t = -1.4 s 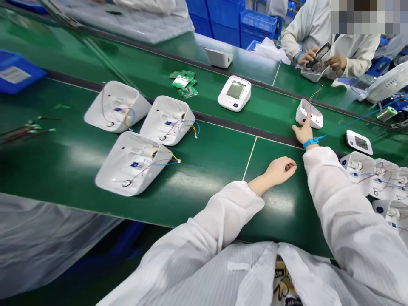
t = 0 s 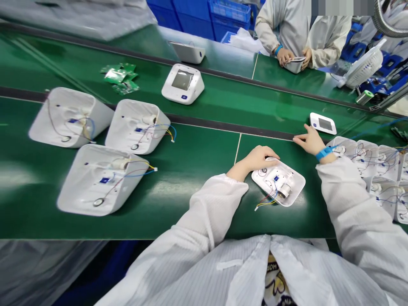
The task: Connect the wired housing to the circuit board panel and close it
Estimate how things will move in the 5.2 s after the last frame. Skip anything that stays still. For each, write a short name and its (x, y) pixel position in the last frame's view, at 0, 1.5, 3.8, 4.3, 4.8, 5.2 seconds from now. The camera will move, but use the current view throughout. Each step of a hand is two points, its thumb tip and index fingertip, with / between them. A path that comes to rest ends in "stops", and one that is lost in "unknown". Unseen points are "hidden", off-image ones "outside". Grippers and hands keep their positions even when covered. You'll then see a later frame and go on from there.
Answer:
white wired housing: (279, 181) (291, 214) stops
display panel with circuit board: (323, 123) (252, 134) hidden (263, 197) (269, 211) (263, 199)
left hand: (279, 163)/(280, 162) (242, 125)/(273, 129) unknown
right hand: (294, 139)/(295, 138) (259, 188)/(262, 183) (265, 206)/(266, 208) (266, 203)/(267, 209) (267, 203)/(261, 186) (304, 252)/(303, 259)

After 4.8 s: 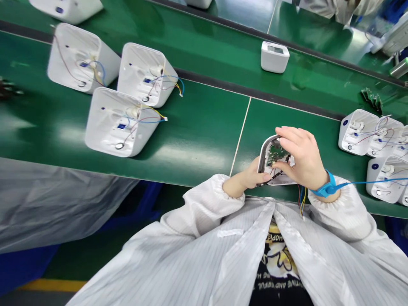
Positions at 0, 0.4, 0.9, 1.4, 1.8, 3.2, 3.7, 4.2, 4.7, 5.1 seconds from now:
display panel with circuit board: (275, 157) (267, 151) (266, 152) (268, 155) (268, 154) (271, 154) (273, 154) (274, 155) (275, 154) (289, 150)
left hand: (272, 176)/(281, 157) (266, 165)/(284, 149) (264, 169)/(280, 151) (269, 179)/(275, 160) (270, 176)/(277, 160) (272, 176)/(280, 161) (274, 176)/(280, 163) unknown
right hand: (272, 161)/(267, 144) (302, 209)/(300, 215) (298, 202)/(295, 206) (290, 153)/(288, 154) (283, 158)/(284, 162) (283, 158)/(282, 165) (283, 157)/(283, 164) (282, 152)/(292, 129) (282, 158)/(292, 127) (280, 162)/(277, 168)

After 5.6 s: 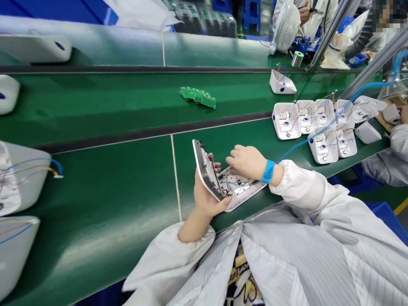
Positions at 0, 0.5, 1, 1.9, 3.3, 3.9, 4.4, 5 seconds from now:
white wired housing: (241, 184) (241, 184) (241, 184) (241, 184) (241, 184) (241, 184) (241, 184) (263, 188)
display panel with circuit board: (208, 171) (213, 172) (218, 170) (222, 171) (230, 171) (230, 172) (232, 172) (244, 182)
left hand: (233, 198)/(210, 159) (218, 205)/(218, 163) (218, 206)/(224, 165) (224, 204)/(224, 161) (227, 208)/(229, 164) (228, 209)/(230, 164) (231, 209)/(230, 165) (249, 204)/(238, 174)
right hand: (232, 168)/(233, 166) (229, 168)/(231, 170) (231, 168)/(232, 171) (232, 169)/(234, 172) (243, 179)/(239, 179) (241, 183)/(242, 184) (239, 183)/(242, 184) (243, 171)/(241, 170)

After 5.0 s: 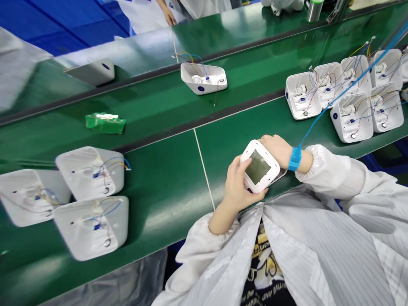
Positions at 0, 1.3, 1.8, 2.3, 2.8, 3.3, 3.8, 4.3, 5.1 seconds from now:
white wired housing: (275, 173) (257, 169) (262, 157) (261, 155) (256, 163) (247, 167) (245, 168) (217, 152) (216, 91)
display panel with circuit board: (258, 167) (236, 167) (232, 160) (225, 172) (211, 183) (192, 182) (180, 182) (121, 192) (195, 80)
left hand: (266, 187)/(251, 159) (241, 137)/(229, 123) (247, 136)/(238, 130) (269, 137)/(253, 118) (277, 170)/(260, 135) (278, 171)/(262, 138) (276, 169)/(260, 136) (263, 165)/(231, 137) (209, 128)/(205, 121)
right hand: (257, 156)/(256, 155) (266, 163)/(259, 144) (260, 131)/(262, 131) (271, 129)/(282, 138) (261, 168)/(245, 145) (259, 165)/(245, 144) (246, 150)/(235, 131) (268, 156)/(272, 120) (245, 77)/(245, 76)

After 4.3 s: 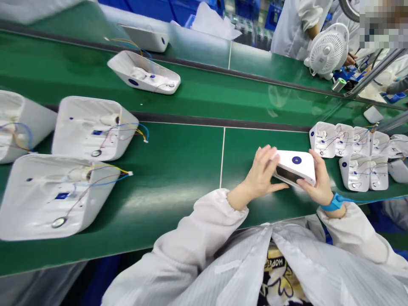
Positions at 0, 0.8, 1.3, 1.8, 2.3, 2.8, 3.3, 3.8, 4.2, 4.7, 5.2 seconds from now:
white wired housing: (296, 166) (274, 104) (162, 77) stops
display panel with circuit board: (292, 178) (273, 105) (279, 81) stops
white wired housing: (144, 73) (144, 73) (207, 108) (247, 130) (275, 146) (303, 145) (303, 142) (300, 143) (280, 140) (189, 136) (139, 133)
left hand: (287, 187)/(279, 154) (242, 136)/(239, 129) unknown
right hand: (297, 181)/(308, 152) (286, 111)/(283, 109) (262, 121)/(259, 120) (263, 120)/(261, 121) (283, 136)/(278, 132) (320, 148)/(329, 143) (319, 151)/(322, 145) (304, 155)/(303, 146) (286, 157)/(286, 146) (267, 153)/(263, 148) (267, 153)/(264, 152)

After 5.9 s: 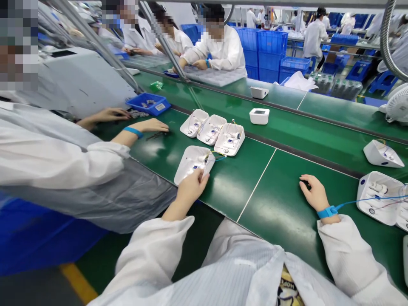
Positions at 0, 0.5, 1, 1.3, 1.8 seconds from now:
white wired housing: (194, 166) (186, 153) (192, 151) stops
white wired housing: (382, 154) (382, 154) (382, 154) (379, 147) (300, 187)
left hand: (207, 175)/(203, 175) (191, 165)/(190, 163) (267, 197)/(269, 185) (270, 193)/(272, 183) (263, 192)/(264, 175)
right hand: (302, 182)/(299, 180) (302, 182)/(299, 180) (322, 161)/(334, 150) (341, 152)/(350, 147) (299, 174)/(299, 174)

